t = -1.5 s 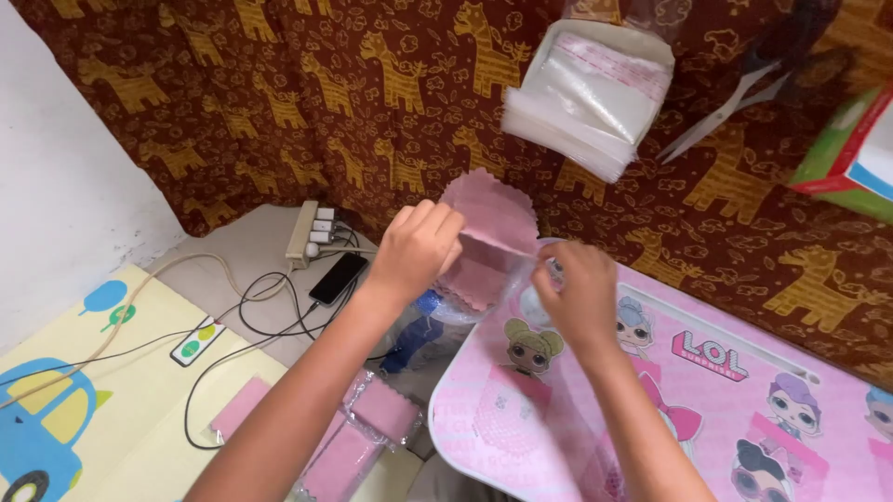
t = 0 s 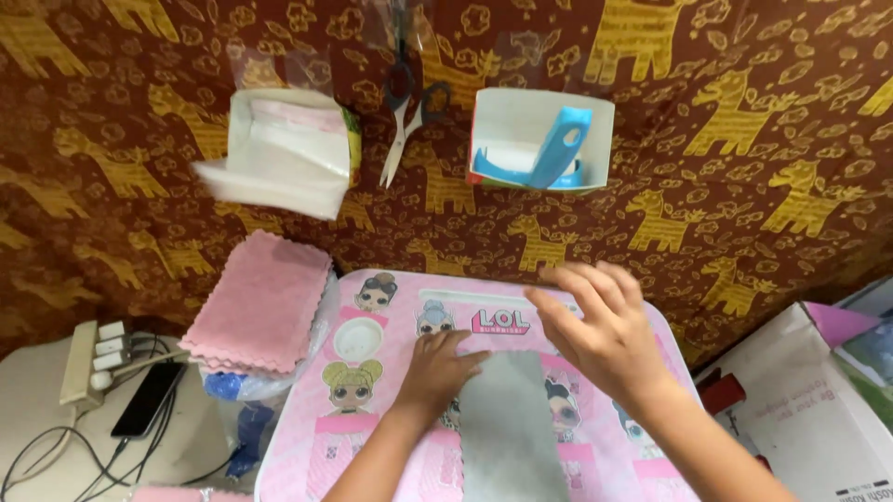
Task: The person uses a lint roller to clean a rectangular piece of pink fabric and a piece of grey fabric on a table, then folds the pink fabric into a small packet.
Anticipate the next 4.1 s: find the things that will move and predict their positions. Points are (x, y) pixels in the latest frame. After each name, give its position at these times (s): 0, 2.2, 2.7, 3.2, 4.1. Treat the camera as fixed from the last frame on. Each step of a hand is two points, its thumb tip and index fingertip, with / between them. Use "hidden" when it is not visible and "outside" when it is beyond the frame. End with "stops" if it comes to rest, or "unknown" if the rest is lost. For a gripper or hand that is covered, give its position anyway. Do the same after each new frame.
blue lint roller with white roll: (537, 162) hidden (518, 375) (527, 422) outside
left hand: (476, 369)/(487, 354) (464, 365)/(468, 362) (464, 360)/(461, 361) stops

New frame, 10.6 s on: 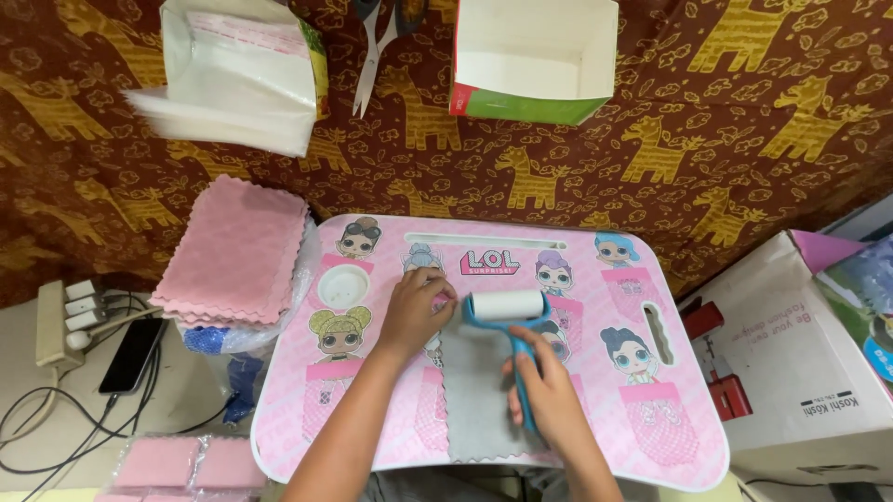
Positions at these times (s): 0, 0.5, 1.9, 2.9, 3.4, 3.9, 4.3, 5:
blue lint roller with white roll: (511, 322) (548, 440) (531, 424) (546, 443) (499, 417) (488, 378) (481, 353) (493, 324)
pink and grey two-sided scalloped cloth: (486, 381) (489, 379) (487, 375) (489, 379) (481, 361) (477, 382) stops
left hand: (452, 304)/(452, 300) (451, 303)/(456, 299) (460, 315)/(464, 306) (467, 315)/(463, 300) (463, 314)/(460, 298) (437, 288)/(445, 278) (422, 281)/(431, 272) (432, 347)/(438, 310)
right hand: (520, 354)/(509, 330) (564, 461)/(545, 434) (547, 473)/(533, 438) (596, 477)/(574, 470) (542, 433)/(519, 432) unknown

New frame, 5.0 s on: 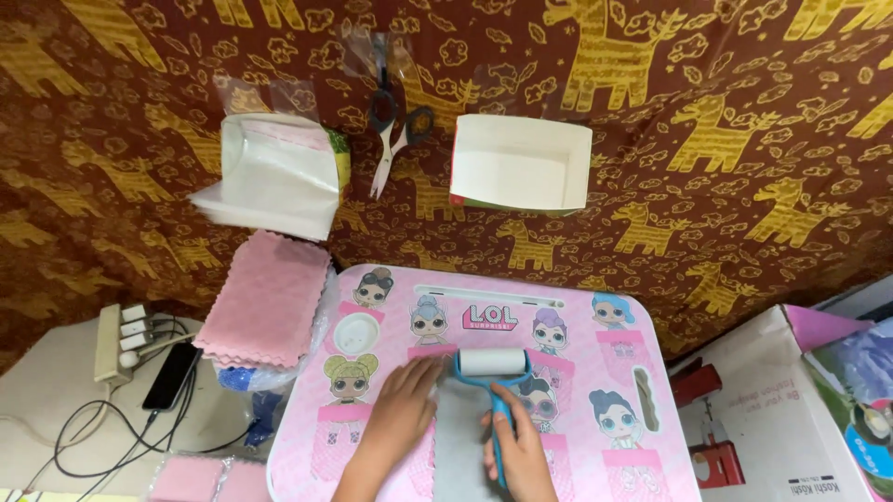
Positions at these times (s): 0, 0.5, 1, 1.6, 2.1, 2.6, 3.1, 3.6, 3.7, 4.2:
blue lint roller with white roll: (494, 376) (604, 215) (501, 181) (521, 191) stops
pink and grey two-sided scalloped cloth: (467, 435) (480, 418) (481, 413) (483, 433) (484, 436) (485, 422) (491, 440) (490, 448) stops
left hand: (434, 398)/(442, 363) (447, 413)/(448, 376) (450, 409)/(444, 374) (438, 371)/(440, 355) (434, 370)/(434, 367) (436, 364)/(438, 359) (446, 467)/(442, 465) (445, 478)/(443, 478) (445, 479)/(442, 479) (444, 486)/(450, 474)
right hand: (500, 416)/(494, 389) (605, 319)/(632, 278) (543, 231)/(490, 216) (518, 392)/(509, 371) (512, 365)/(507, 360) (527, 369)/(521, 359) (547, 489)/(544, 467) (542, 496)/(543, 480) stops

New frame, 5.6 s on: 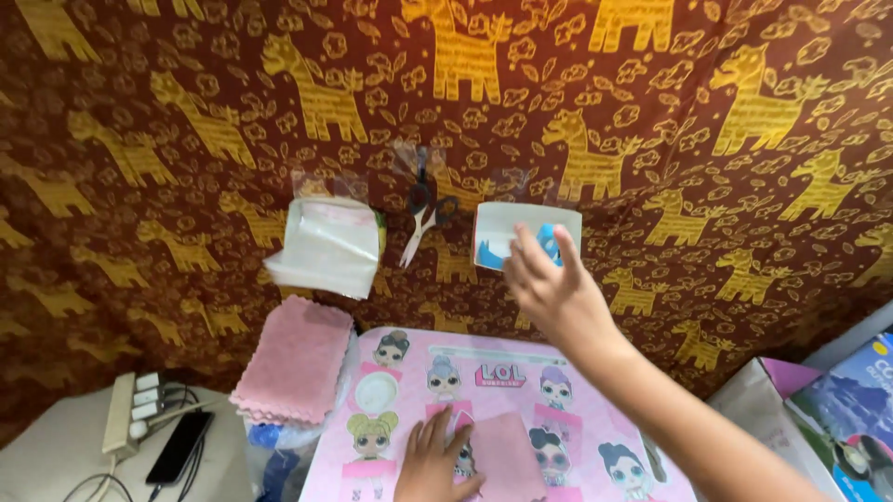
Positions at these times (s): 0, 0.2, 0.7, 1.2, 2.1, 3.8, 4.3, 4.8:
blue lint roller with white roll: (516, 251) (538, 227) (600, 441) (533, 471) (530, 445) hidden (510, 439) (525, 461)
left hand: (479, 480)/(471, 424) (481, 482)/(471, 424) (485, 483)/(474, 421) (486, 481)/(473, 425) (482, 490)/(468, 424) (486, 478)/(476, 427) (460, 449)/(463, 413) (477, 464)/(472, 425)
right hand: (561, 291)/(509, 266) (579, 254)/(561, 241) (639, 487)/(642, 451) (562, 501)/(553, 484) (564, 449)/(547, 445) unknown

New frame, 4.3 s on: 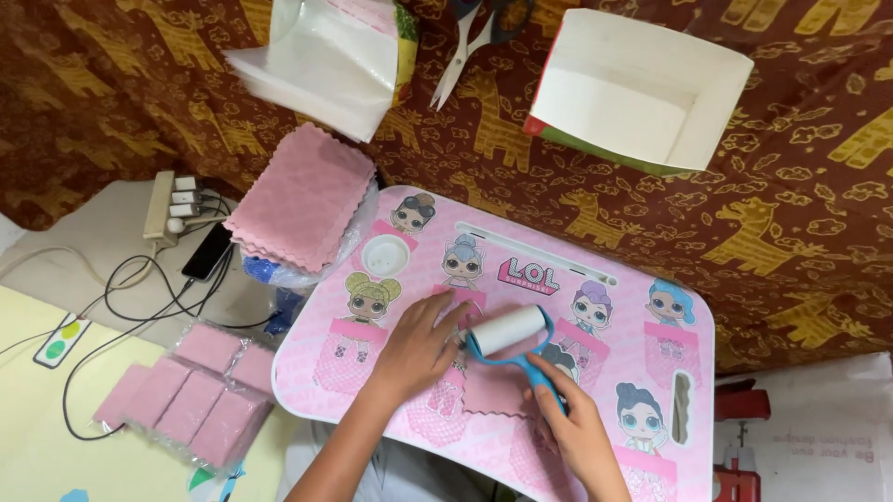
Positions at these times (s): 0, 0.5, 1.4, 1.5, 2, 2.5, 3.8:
blue lint roller with white roll: (516, 346) (525, 373) (541, 421) (531, 396) (517, 384) (520, 382) (521, 419)
pink and grey two-sided scalloped cloth: (495, 376) (499, 359) (499, 365) (498, 361) (496, 355) (491, 373) (496, 360)
left hand: (456, 339)/(470, 304) (471, 360)/(476, 319) (444, 340)/(475, 325) (442, 339)/(474, 322) (432, 335)/(468, 318) (458, 343)/(469, 318) (459, 341)/(471, 316)

